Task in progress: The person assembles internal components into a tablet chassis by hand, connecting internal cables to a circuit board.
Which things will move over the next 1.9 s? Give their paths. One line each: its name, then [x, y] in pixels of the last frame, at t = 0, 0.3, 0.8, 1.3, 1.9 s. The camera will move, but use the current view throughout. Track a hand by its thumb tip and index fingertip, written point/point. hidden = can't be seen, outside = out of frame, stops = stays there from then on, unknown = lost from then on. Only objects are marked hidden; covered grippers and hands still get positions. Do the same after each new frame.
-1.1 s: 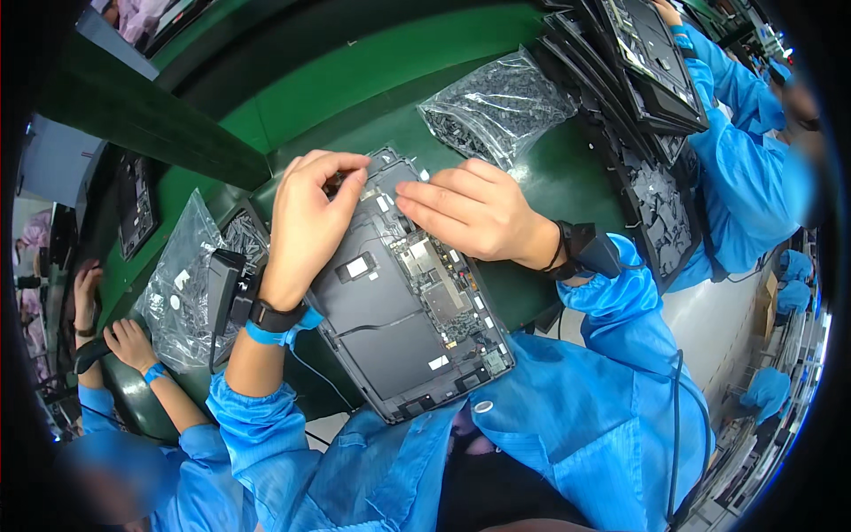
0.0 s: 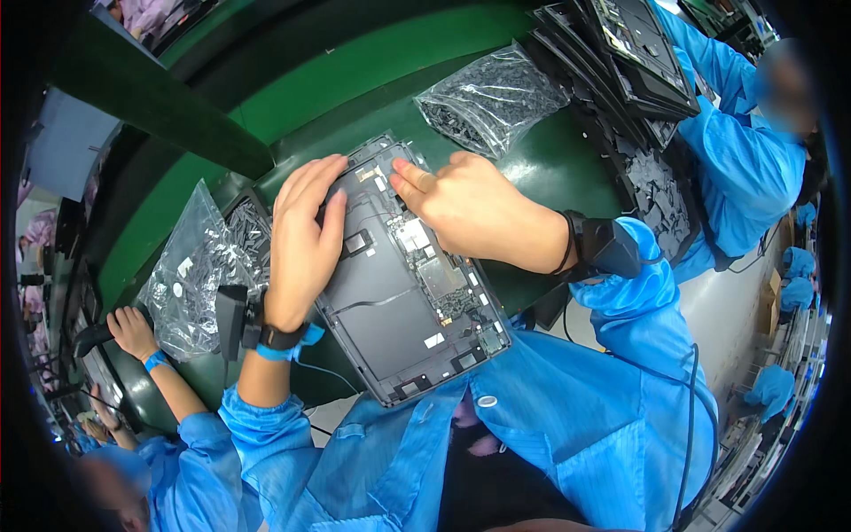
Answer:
open gray tablet chassis with circuit board: [404, 273] [404, 273] [388, 269] [389, 51] [337, 37]
left hand: [342, 196]/[346, 165] [324, 280]/[301, 236] [337, 330]/[322, 297] [257, 246]/[260, 229] [332, 210]/[338, 176]
right hand: [436, 211]/[407, 178] [443, 208]/[406, 172] [460, 278]/[457, 218] [433, 26]/[417, 16] [416, 44]/[407, 45]

